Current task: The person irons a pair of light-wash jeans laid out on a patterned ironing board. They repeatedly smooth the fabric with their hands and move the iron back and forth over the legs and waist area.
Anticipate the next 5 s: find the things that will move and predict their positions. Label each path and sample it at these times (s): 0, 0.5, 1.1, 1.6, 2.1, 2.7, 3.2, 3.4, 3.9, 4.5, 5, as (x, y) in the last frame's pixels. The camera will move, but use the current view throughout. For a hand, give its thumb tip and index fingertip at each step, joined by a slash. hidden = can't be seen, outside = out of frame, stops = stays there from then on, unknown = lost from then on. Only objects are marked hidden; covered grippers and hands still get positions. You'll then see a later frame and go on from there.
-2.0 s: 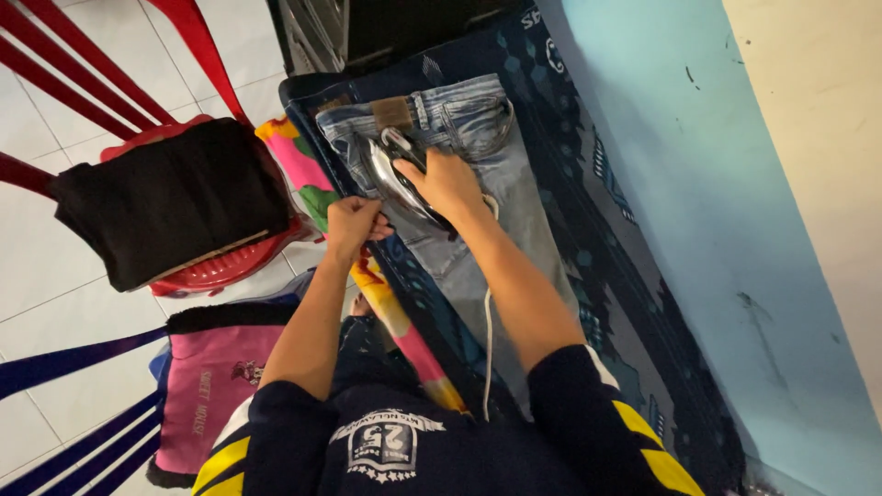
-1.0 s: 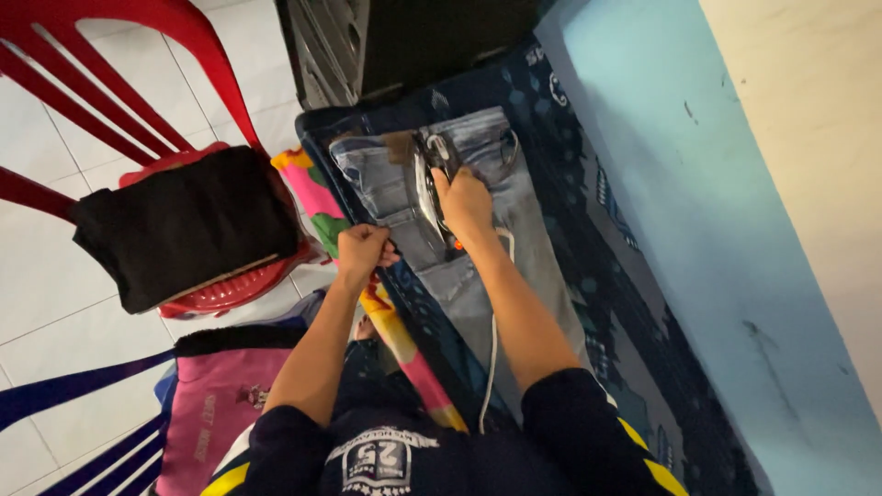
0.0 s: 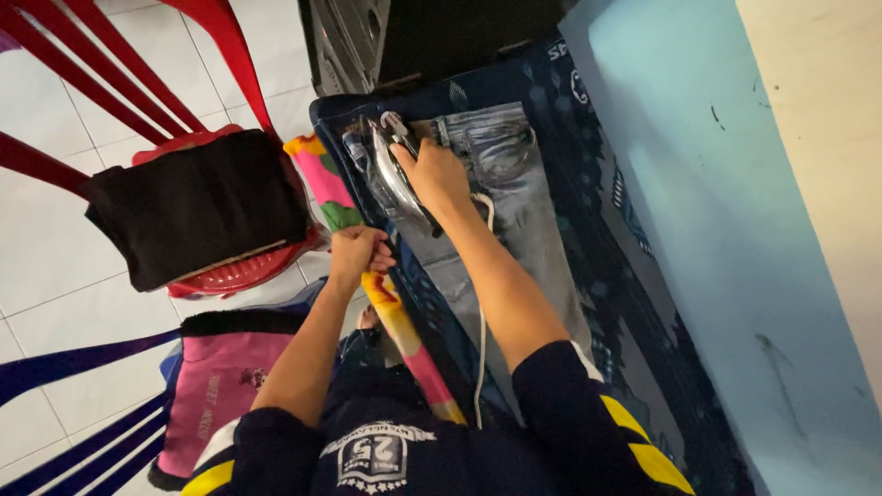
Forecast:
black and silver clothes iron: (401, 174) (445, 231) (492, 323) (488, 255) (527, 243) (550, 231) (549, 204) (556, 179) (572, 172) (522, 138) (519, 136)
left hand: (380, 236)/(388, 237) (364, 197)/(372, 186) (439, 211)/(434, 171) (445, 226)/(437, 188) (513, 165)/(525, 139) (527, 158)/(540, 131) (521, 154)/(534, 123) (520, 152)/(532, 122) (487, 110)/(486, 70) (471, 122)/(469, 112) (461, 113)/(451, 85)
right hand: (393, 149)/(423, 159) (438, 221)/(466, 228) (498, 313)/(521, 319) (485, 241)/(512, 252) (529, 231)/(551, 246) (561, 212)/(576, 234) (558, 183)/(567, 208) (566, 153)/(571, 181) (575, 147)/(586, 178) (521, 129)/(539, 152) (513, 126)/(533, 145)

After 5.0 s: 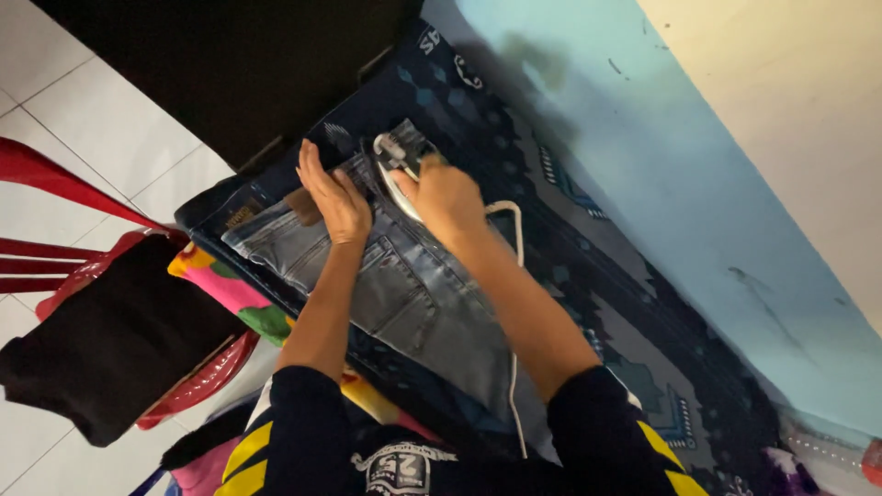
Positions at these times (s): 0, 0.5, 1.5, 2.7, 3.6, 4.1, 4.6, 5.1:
black and silver clothes iron: (408, 179) (465, 223) (516, 251) (591, 423) (584, 388) (620, 409) (567, 379) (562, 361)
left hand: (338, 170)/(312, 147) (341, 163)/(315, 140) (456, 211)/(457, 183) (530, 245)/(496, 239) (522, 237)/(484, 234) (533, 279)/(518, 271) (502, 306)/(496, 260) (484, 306)/(480, 262)
right hand: (395, 174)/(428, 181) (457, 207)/(488, 222) (517, 239)/(540, 250) (591, 439)/(613, 433) (590, 400)/(610, 402) (616, 404)/(639, 418) (565, 389)/(588, 398) (562, 365)/(580, 368)

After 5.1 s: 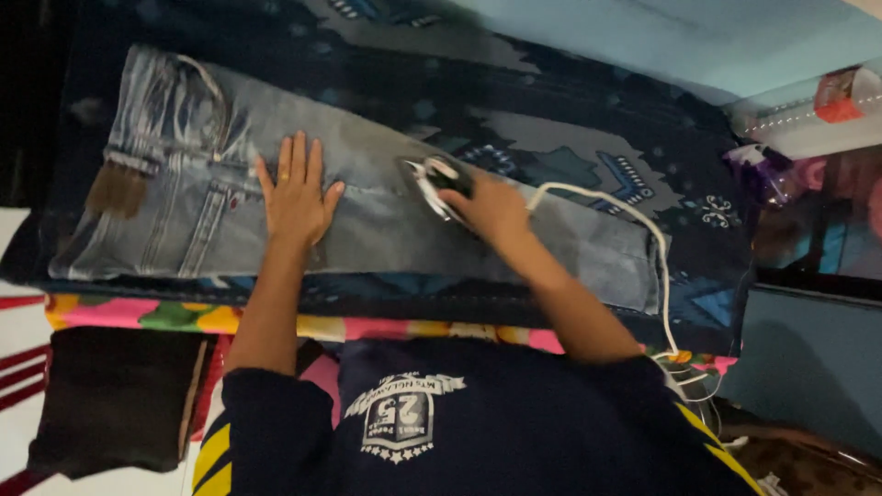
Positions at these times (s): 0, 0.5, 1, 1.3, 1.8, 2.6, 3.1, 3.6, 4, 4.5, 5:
black and silver clothes iron: (444, 189) (418, 244) (428, 291) (578, 278) (552, 272) (552, 229) (559, 235) (604, 226) (642, 263) (517, 212) (588, 231)
left hand: (343, 182)/(316, 143) (345, 258)/(325, 224) (345, 263)/(326, 229) (357, 257)/(330, 225) (451, 238)/(419, 202) (470, 239)/(449, 198) (485, 216)/(463, 170) (486, 215)/(463, 167) (485, 215)/(463, 169) (458, 203)/(452, 167) (462, 206)/(453, 167)
right hand: (437, 192)/(471, 184) (412, 267)/(440, 232) (424, 320)/(442, 281) (578, 291)/(607, 282) (551, 297)/(573, 275) (548, 237)/(575, 240) (557, 241)/(587, 247) (598, 220)/(614, 238) (651, 249)/(665, 271) (512, 209)/(537, 220) (586, 226)/(610, 246)

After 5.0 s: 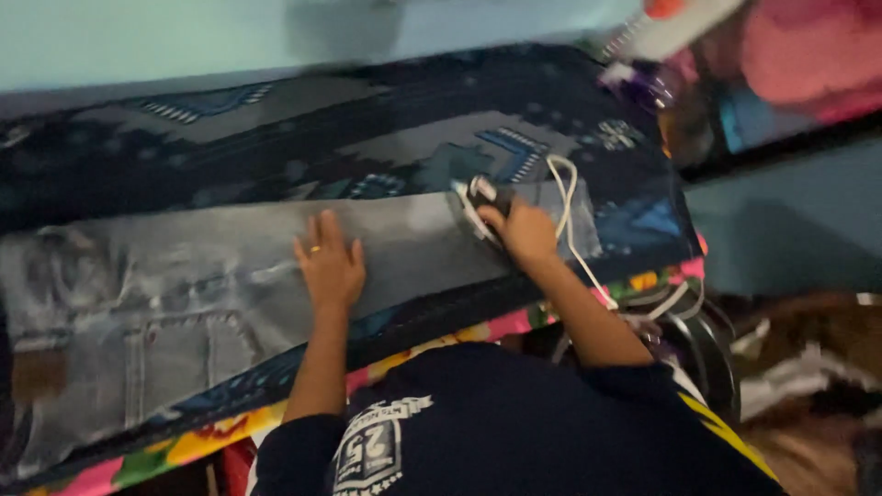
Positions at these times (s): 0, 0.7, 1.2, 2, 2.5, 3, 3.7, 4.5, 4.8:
black and silver clothes iron: (485, 214) (552, 223) (457, 276) (668, 227) (652, 223) (650, 231) (561, 214) (502, 237) (498, 212)
light-wash blue jeans: (276, 278) (276, 278) (276, 278) (330, 265) (332, 276) (270, 278) stops
left hand: (359, 244)/(332, 213) (362, 242)/(334, 213) (357, 242)/(333, 214) (580, 262)/(581, 243) (599, 238)/(589, 234) (221, 326)/(220, 349) (397, 289)/(353, 262) (387, 294)/(344, 269) (387, 293)/(342, 268)
right hand: (478, 211)/(514, 216) (552, 204)/(573, 226) (462, 292)/(466, 266) (674, 221)/(695, 234) (658, 218)/(677, 223) (648, 215)/(668, 230) (568, 193)/(583, 205) (510, 221)/(531, 229) (499, 185)/(517, 195)

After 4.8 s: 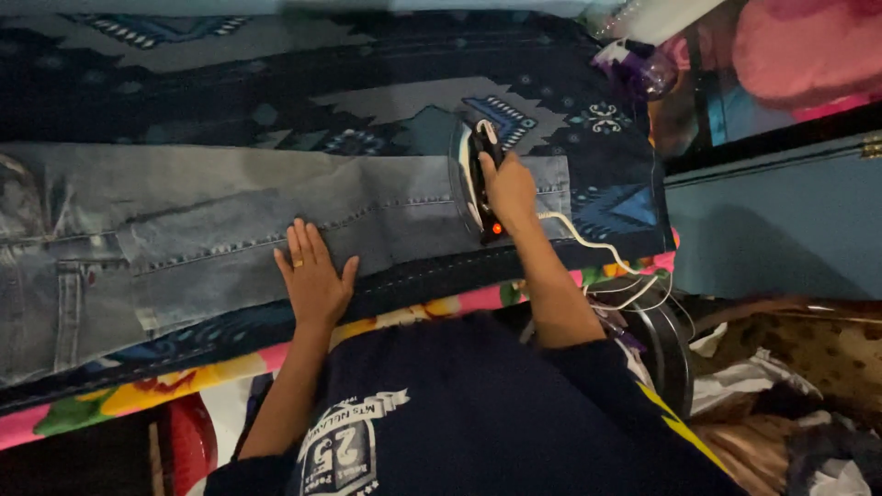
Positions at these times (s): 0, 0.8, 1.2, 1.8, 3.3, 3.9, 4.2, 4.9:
black and silver clothes iron: (480, 182) (404, 211) (403, 238) (475, 197) (569, 184) (449, 184) (463, 200) (363, 237)
left hand: (357, 255)/(311, 224) (354, 257)/(311, 226) (353, 256)/(312, 225) (444, 210)/(434, 172) (449, 215)/(434, 173) (383, 217)/(381, 194) (322, 236)/(317, 199) (83, 281)/(34, 256)
right hand: (483, 153)/(501, 167) (403, 199)/(430, 200) (399, 226)/(419, 226) (475, 179)/(496, 184) (571, 161)/(589, 172) (435, 164)/(463, 172) (448, 186)/(479, 185) (372, 248)/(380, 221)

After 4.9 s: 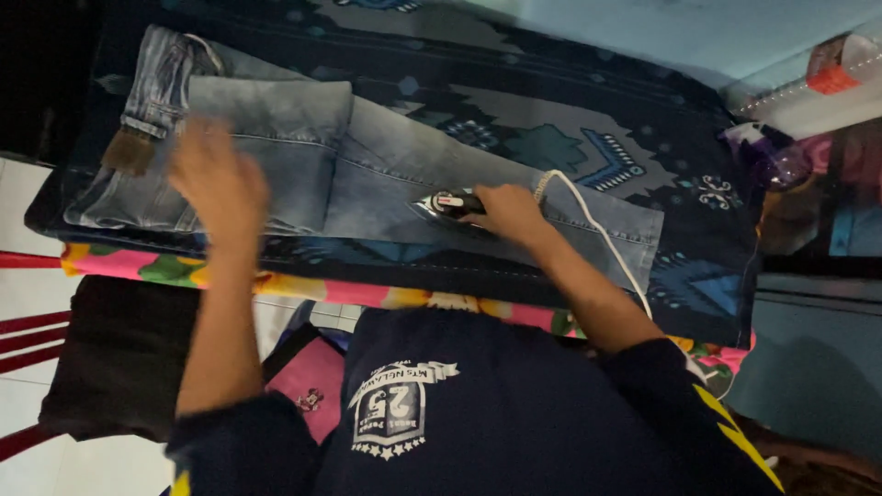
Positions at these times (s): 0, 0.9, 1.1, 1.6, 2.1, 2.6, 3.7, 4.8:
black and silver clothes iron: (459, 211) (356, 213) (340, 208) (289, 218) (231, 232) (358, 200) (463, 249) (424, 232)
light-wash blue jeans: (338, 165) (336, 171) (333, 166) (332, 153) (338, 152) (316, 161) (340, 170) (340, 170)
left hand: (242, 156)/(224, 120) (254, 187)/(260, 177) (229, 157)/(239, 152) (220, 138)/(229, 134) (243, 127)/(244, 126) (220, 152)/(224, 148) (344, 252)/(342, 236) (364, 249)/(325, 231)
right hand: (463, 222)/(478, 203) (353, 213)/(371, 193) (334, 211)/(360, 191) (278, 221)/(305, 195) (215, 220)/(231, 215) (365, 203)/(385, 193) (481, 257)/(501, 243) (437, 241)/(450, 225)

